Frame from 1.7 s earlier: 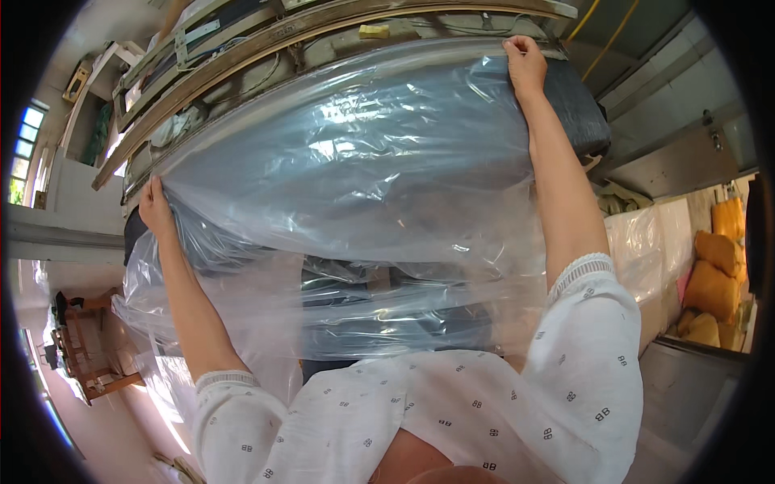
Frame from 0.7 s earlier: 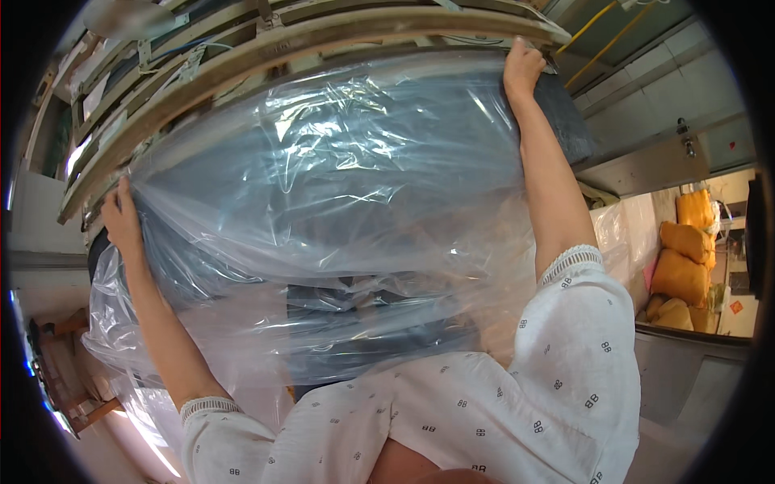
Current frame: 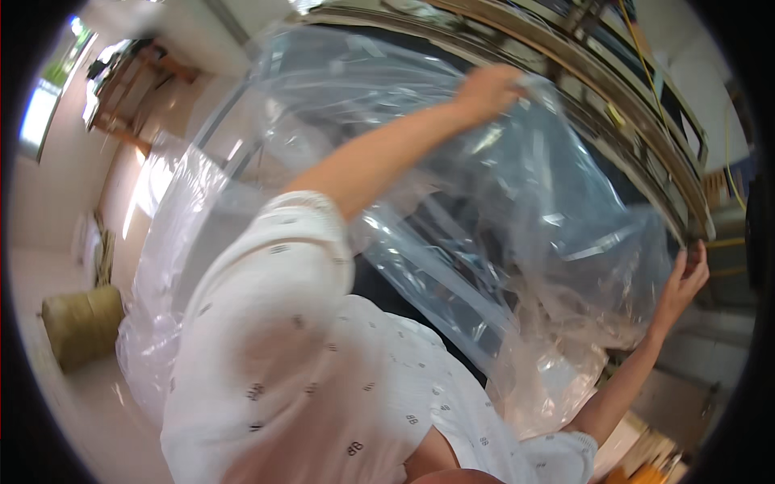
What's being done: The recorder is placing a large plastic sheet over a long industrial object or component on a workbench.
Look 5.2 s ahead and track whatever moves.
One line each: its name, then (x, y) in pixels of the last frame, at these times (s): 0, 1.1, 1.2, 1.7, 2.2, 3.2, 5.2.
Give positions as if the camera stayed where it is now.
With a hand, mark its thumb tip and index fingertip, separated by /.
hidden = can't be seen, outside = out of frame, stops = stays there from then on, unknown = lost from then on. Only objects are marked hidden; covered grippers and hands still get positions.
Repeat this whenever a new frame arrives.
large clear plastic sheet: (454, 212) (336, 182) (361, 189) (539, 253) (555, 315) (425, 251) (448, 230)
left hand: (510, 92)/(509, 85) (177, 171)/(209, 146) (204, 212)/(254, 188) (480, 392)/(516, 388) (564, 271)/(562, 229) (115, 108)/(116, 84) (275, 39)/(270, 40)
right hand: (676, 246)/(691, 232) (428, 218)/(429, 206) (564, 148)/(559, 148) (582, 250)/(564, 213) (540, 305)/(549, 278) (604, 196)/(631, 190) (683, 249)/(688, 248)

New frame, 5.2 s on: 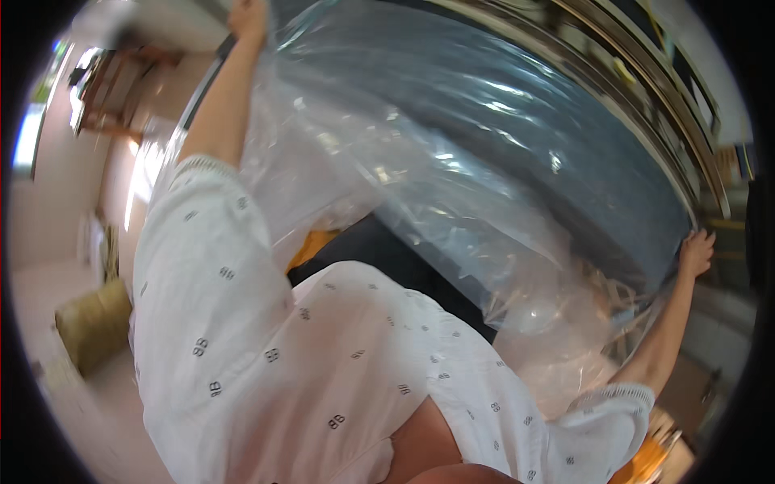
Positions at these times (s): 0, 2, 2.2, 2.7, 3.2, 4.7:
large clear plastic sheet: (448, 188) (510, 231) (488, 228) (449, 231) (464, 235) (480, 212)
left hand: (266, 0)/(262, 1) outside outside (239, 4)/(235, 3) (237, 7)/(234, 6) (180, 32)/(187, 28)

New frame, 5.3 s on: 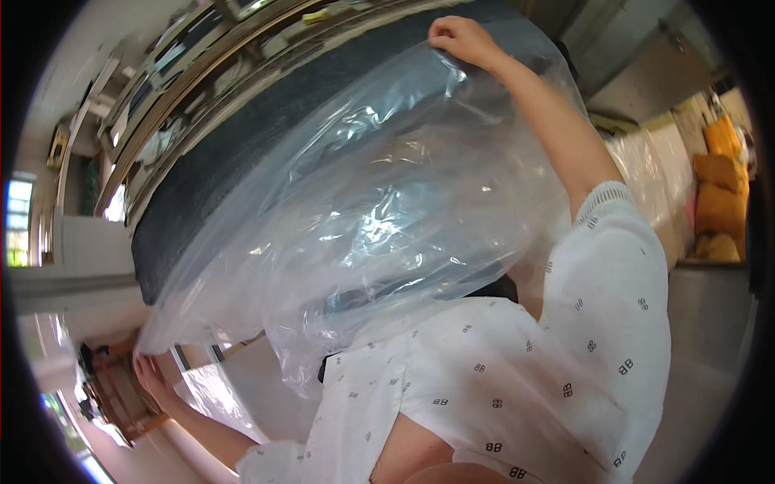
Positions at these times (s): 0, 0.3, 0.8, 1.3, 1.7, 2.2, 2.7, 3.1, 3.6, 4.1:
large clear plastic sheet: (369, 218) (303, 212) (319, 195) (316, 189) (305, 193) (312, 191) (369, 213) (414, 220) (442, 228) (484, 179)
left hand: (135, 356)/(134, 350) (104, 277)/(103, 272) (138, 198)/(138, 200) (135, 208)/(132, 215) (121, 236)/(121, 234) (110, 250)/(117, 249) (295, 87)/(282, 65) (192, 216)/(194, 216) (112, 288)/(111, 289) (133, 229)/(129, 233)
right hand: (436, 33)/(440, 30) outside outside outside outside (467, 16)/(479, 24) (440, 57)/(451, 69) (497, 118)/(494, 116) (558, 196)/(560, 191) (701, 74)/(696, 66)

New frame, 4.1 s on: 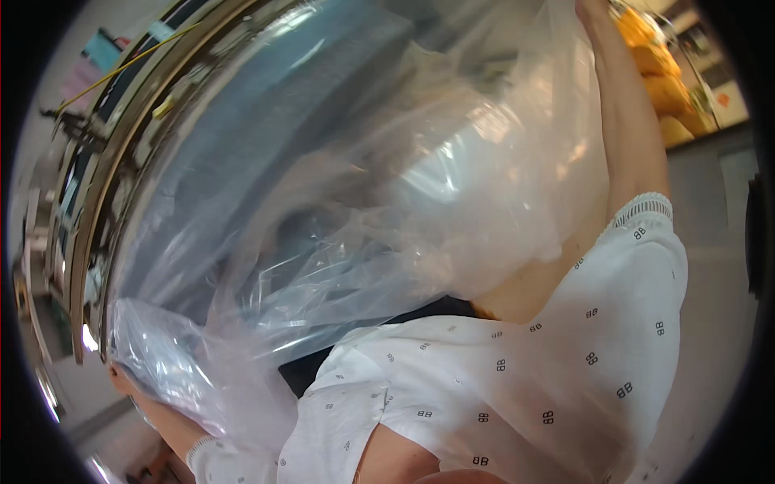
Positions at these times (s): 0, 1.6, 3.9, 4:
large clear plastic sheet: (363, 206) (233, 321) (284, 263) (284, 257)
left hand: (112, 352)/(111, 357) (114, 362)/(119, 369) (127, 399)/(131, 401) (128, 397)/(132, 400)
right hand: outside (265, 322)/(232, 288) (378, 89)/(380, 49) (371, 78)/(375, 39)

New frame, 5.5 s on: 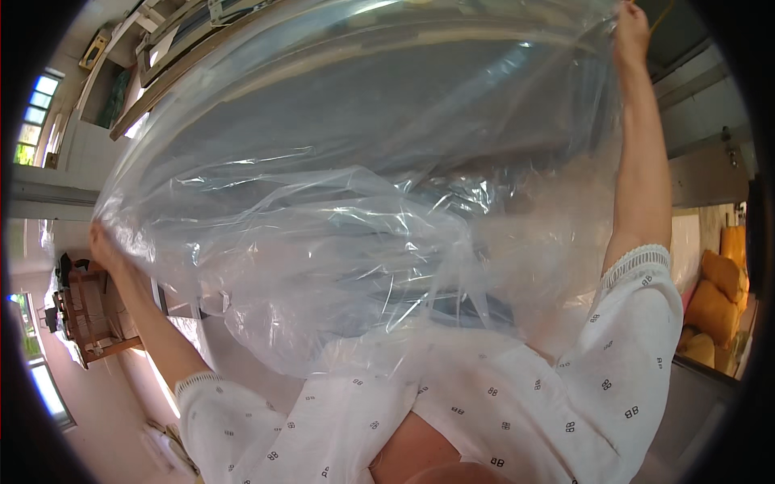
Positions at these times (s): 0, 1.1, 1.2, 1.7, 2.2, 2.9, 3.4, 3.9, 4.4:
large clear plastic sheet: (369, 200) (379, 169) (381, 167) (377, 162) (408, 203) (439, 205) (405, 230) (446, 190) (386, 234)
left hand: (102, 227)/(107, 222) (123, 176)/(128, 173) (122, 179)/(127, 175) (111, 180)/(113, 183) (227, 76)/(222, 76) (231, 165)/(233, 164) (126, 231)/(126, 233) (147, 193)/(147, 194) (140, 189)/(136, 191)
right hand: (599, 5)/(596, 3) (555, 27)/(572, 32) (559, 26)/(572, 33) (600, 38)/(591, 44) (576, 90)/(568, 90) (520, 91)/(520, 84) (623, 231)/(624, 230) (647, 52)/(649, 42) (603, 70)/(603, 69)

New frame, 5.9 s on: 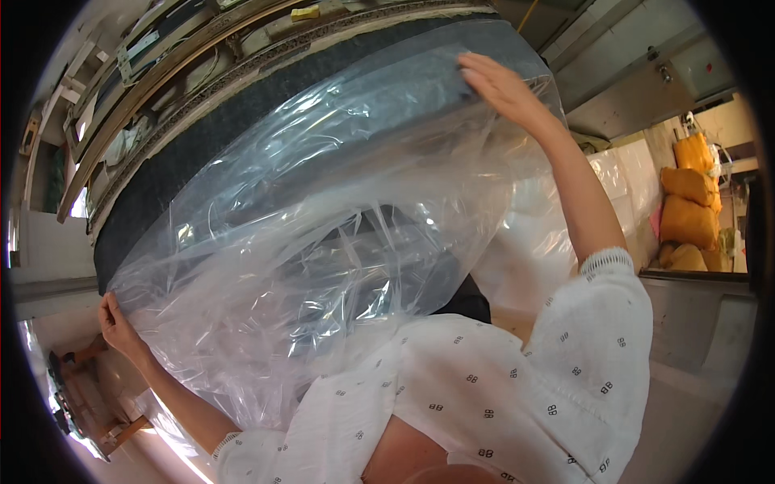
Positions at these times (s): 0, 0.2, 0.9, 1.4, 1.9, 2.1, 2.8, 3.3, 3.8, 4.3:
large clear plastic sheet: (333, 224) (323, 229) (323, 248) (298, 201) (296, 188) (296, 184) (279, 210) (296, 255) (356, 225) (405, 174)
left hand: (107, 303)/(108, 301) (95, 333)/(95, 331) (125, 398)/(124, 393) (96, 228)/(97, 229) (96, 210)/(98, 220) (89, 223)/(92, 223) (56, 324)/(56, 318) (121, 425)/(115, 424) (320, 100)/(317, 75) (365, 82)/(373, 65)
right hand: (470, 81)/(468, 63) (409, 91)/(412, 58) (403, 24)/(403, 19) (425, 1)/(428, 0) (430, 0)/outside outside/(455, 1) (411, 29)/(420, 26) (338, 115)/(328, 106) (375, 126)/(362, 89) (425, 124)/(383, 82)

